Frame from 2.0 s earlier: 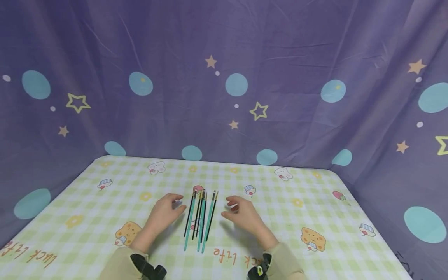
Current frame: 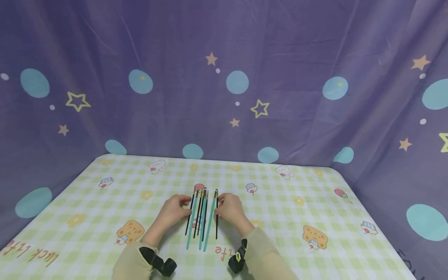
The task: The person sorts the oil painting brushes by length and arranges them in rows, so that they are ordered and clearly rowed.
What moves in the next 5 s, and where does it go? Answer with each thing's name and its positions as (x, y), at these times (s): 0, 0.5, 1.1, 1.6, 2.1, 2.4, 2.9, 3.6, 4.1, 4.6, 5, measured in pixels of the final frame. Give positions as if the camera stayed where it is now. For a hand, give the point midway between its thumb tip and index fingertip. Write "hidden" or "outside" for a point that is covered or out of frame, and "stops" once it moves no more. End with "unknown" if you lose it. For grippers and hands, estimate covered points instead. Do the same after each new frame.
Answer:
short black paintbrush: (217, 214) (218, 214) (219, 212) (224, 205) (230, 196) (234, 192) (237, 189) (239, 184) stops
right hand: (211, 205) (211, 205) (213, 204) (218, 197) (225, 190) (229, 186) (232, 184) stops

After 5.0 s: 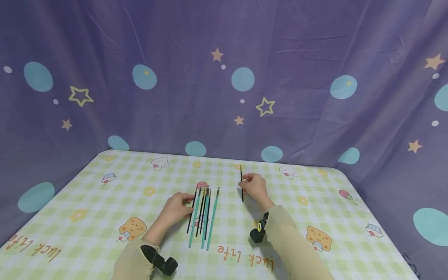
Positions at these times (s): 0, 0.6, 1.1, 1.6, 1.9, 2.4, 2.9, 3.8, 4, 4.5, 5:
long teal paintbrush: (214, 216) (214, 216) (214, 216) (214, 216) (215, 217) (219, 217) (223, 221) (240, 233) (243, 237) (247, 239) (247, 240)
right hand: (235, 181) (225, 189) (213, 199) (210, 202) (210, 202) (213, 202) (216, 204) (234, 215) (237, 217) (238, 221) (238, 222)

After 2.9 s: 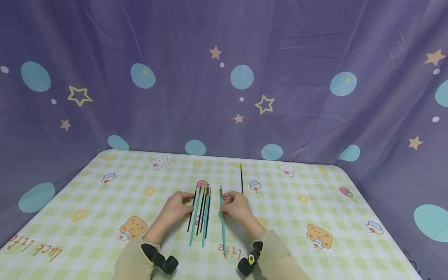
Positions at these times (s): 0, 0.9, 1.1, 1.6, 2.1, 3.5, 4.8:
long teal paintbrush: (223, 219) (240, 232) (243, 235) (247, 238) (247, 238) (247, 232) (247, 232)
right hand: (216, 203) (235, 213) (237, 216) (239, 219) (238, 220) (218, 209) (204, 203)

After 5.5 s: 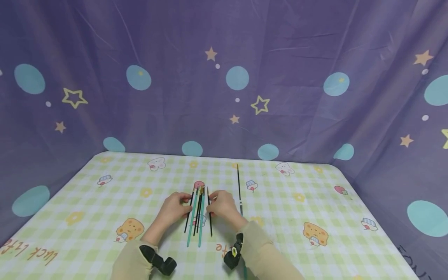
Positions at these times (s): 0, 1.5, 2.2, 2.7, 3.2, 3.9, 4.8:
short black paintbrush: (209, 211) (245, 181) stops
right hand: (203, 203) (240, 177) (239, 178) (233, 177) (214, 190) (196, 205) (197, 205)

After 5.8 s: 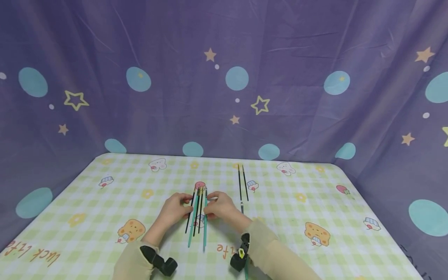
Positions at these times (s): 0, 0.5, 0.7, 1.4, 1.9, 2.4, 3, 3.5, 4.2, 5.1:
long teal paintbrush: (206, 219) (212, 220) (216, 222) (237, 225) (248, 234) (252, 237) (250, 238) (250, 238) (249, 238) (247, 226)
right hand: (200, 205) (206, 203) (211, 203) (231, 208) (242, 216) (245, 220) (245, 222) (245, 224) (244, 223) (218, 207)

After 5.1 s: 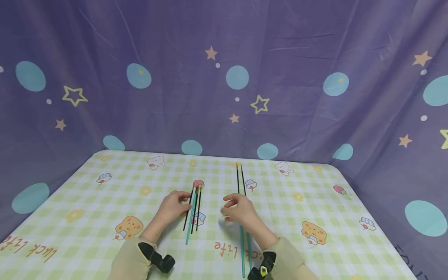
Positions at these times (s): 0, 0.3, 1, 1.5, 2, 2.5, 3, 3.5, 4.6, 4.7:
short black paintbrush: (199, 208) (199, 208) (198, 208) (201, 209) (201, 209) (211, 199) (226, 189) (243, 184) (250, 181) (249, 181)
right hand: (217, 205) (205, 205) (192, 209) (194, 213) (193, 212) (206, 200) (221, 189) (238, 183) (245, 183) (245, 184)

